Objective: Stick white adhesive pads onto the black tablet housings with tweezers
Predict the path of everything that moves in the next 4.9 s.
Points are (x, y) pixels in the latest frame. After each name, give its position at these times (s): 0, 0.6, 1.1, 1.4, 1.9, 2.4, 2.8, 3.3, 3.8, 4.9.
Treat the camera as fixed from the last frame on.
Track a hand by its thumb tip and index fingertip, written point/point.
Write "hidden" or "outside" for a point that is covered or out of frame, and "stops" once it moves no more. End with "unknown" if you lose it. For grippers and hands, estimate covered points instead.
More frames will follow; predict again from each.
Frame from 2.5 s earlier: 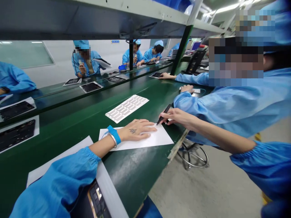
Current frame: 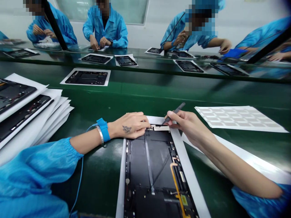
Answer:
black tweezers: (174, 113) (173, 114) (174, 114) (175, 116) (170, 125) (177, 122) (188, 118) (187, 120) (185, 120) (177, 125)
left hand: (145, 127)/(147, 129) (145, 127)/(147, 129) (144, 127)/(152, 127) (143, 126)/(152, 127) (143, 127)/(150, 128) (143, 128)/(149, 127) (143, 129)/(154, 130) (143, 128)/(154, 130) (142, 129)/(154, 129) (145, 124)/(152, 127)
right hand: (166, 111)/(170, 121) (165, 111)/(168, 120) (166, 112)/(167, 120) (170, 113)/(168, 120) (162, 125)/(158, 126) (167, 123)/(165, 127) (179, 115)/(178, 124) (180, 117)/(179, 126) (179, 116)/(176, 123) (169, 124)/(163, 131)

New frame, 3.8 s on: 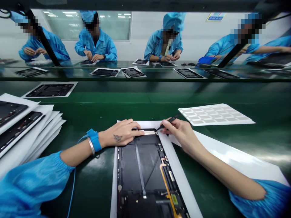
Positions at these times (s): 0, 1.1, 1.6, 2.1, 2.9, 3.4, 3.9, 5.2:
black tweezers: (167, 123) (160, 128) (173, 127) (182, 117) (158, 133) (185, 124) (178, 137) hidden
black tablet housing on white sheet: (148, 176) (148, 176) (148, 176) (148, 176) (144, 175) (137, 143) (122, 87) (98, 96)
blank white backing sheet: (225, 156) (225, 156) (225, 156) (225, 156) (225, 156) (225, 156) (225, 156) outside
small white adhesive pad: (150, 133) (150, 133) (150, 133) (150, 133) (150, 133) (138, 105) hidden hidden
left hand: (133, 135)/(144, 134) (135, 130)/(142, 132) (136, 131)/(140, 133) (146, 132)/(144, 130) (133, 129)/(136, 122) (120, 103)/(118, 106) (113, 82)/(109, 76) outside
right hand: (161, 120)/(161, 126) (153, 128)/(151, 135) (164, 127)/(162, 134) (175, 114)/(169, 117) (156, 134)/(148, 133) (176, 121)/(166, 116) (172, 136)/(162, 127) unknown

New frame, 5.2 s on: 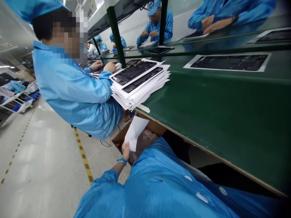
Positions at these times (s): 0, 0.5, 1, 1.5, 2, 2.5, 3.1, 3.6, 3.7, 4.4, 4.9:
left hand: (133, 138)/(131, 137) (139, 143)/(138, 139) outside unknown

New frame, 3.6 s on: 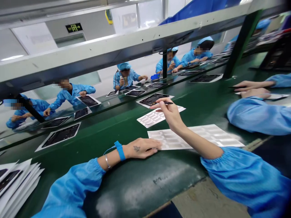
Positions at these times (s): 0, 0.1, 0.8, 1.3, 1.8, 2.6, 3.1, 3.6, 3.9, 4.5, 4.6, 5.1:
black tweezers: (163, 102) (162, 103) (150, 119) hidden hidden (161, 126) (171, 136) (167, 134) (165, 134) (161, 123) (158, 125) (122, 132)
black tablet housing on white sheet: (155, 99) (155, 99) (155, 99) (153, 102) (148, 105) (121, 173) (122, 180) stops
sheet of white adhesive pads: (193, 137) (195, 140) (200, 144) stops
small white adhesive pad: hidden hidden hidden hidden hidden hidden (157, 146) (157, 146) (157, 146) (151, 136) (150, 135) (118, 143)
left hand: (158, 151)/(162, 151) (156, 151)/(162, 153) (154, 182)/(163, 182) unknown
right hand: (159, 100)/(157, 103) (159, 101)/(157, 104) (145, 119)/(145, 119) (137, 110)/(138, 107) (131, 113)/(131, 110) (153, 127)/(160, 135) (165, 135)/(166, 139) (161, 132)/(166, 141) (159, 133)/(166, 142) (154, 123)/(160, 130) (150, 122)/(157, 128) (116, 131)/(122, 135)

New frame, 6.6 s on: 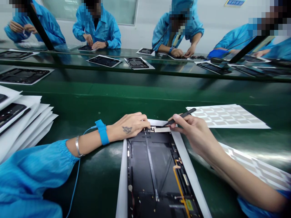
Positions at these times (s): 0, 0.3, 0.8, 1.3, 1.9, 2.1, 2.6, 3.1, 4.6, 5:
black tweezers: (180, 117) (179, 117) (178, 118) (171, 124) (172, 126) (191, 121) (190, 122) (190, 121) (195, 119) (175, 128)
left hand: (144, 125)/(148, 129) (144, 125)/(148, 129) (144, 125)/(152, 129) (143, 125)/(150, 128) (143, 125)/(150, 128) (141, 125)/(153, 130) (141, 126)/(154, 129) (140, 126)/(154, 129) (151, 130)/(165, 130) (143, 133)/(152, 133)
right hand: (172, 114)/(172, 124) (171, 114)/(172, 124) (170, 116)/(170, 124) (164, 123)/(161, 130) (166, 126)/(162, 130) (181, 119)/(176, 125) (184, 118)/(178, 125) (183, 119)/(178, 124) (189, 117)/(176, 119) (171, 126)/(165, 130)

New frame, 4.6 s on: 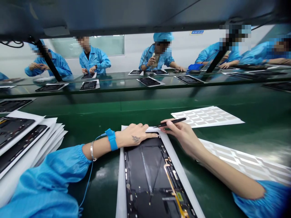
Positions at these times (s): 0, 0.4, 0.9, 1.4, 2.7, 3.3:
black tweezers: (172, 122) (159, 131) (161, 130) (173, 123) (157, 135) (163, 137)
left hand: (144, 136)/(156, 135) (138, 139)/(145, 138) (139, 139)/(146, 139) (140, 137)/(145, 136) (139, 132)/(140, 134) (140, 133)/(141, 130)
right hand: (165, 121)/(161, 124) (155, 130)/(154, 134) (155, 129)/(157, 138) (167, 123)/(165, 128) (155, 137)/(148, 137) (158, 135)/(154, 137)

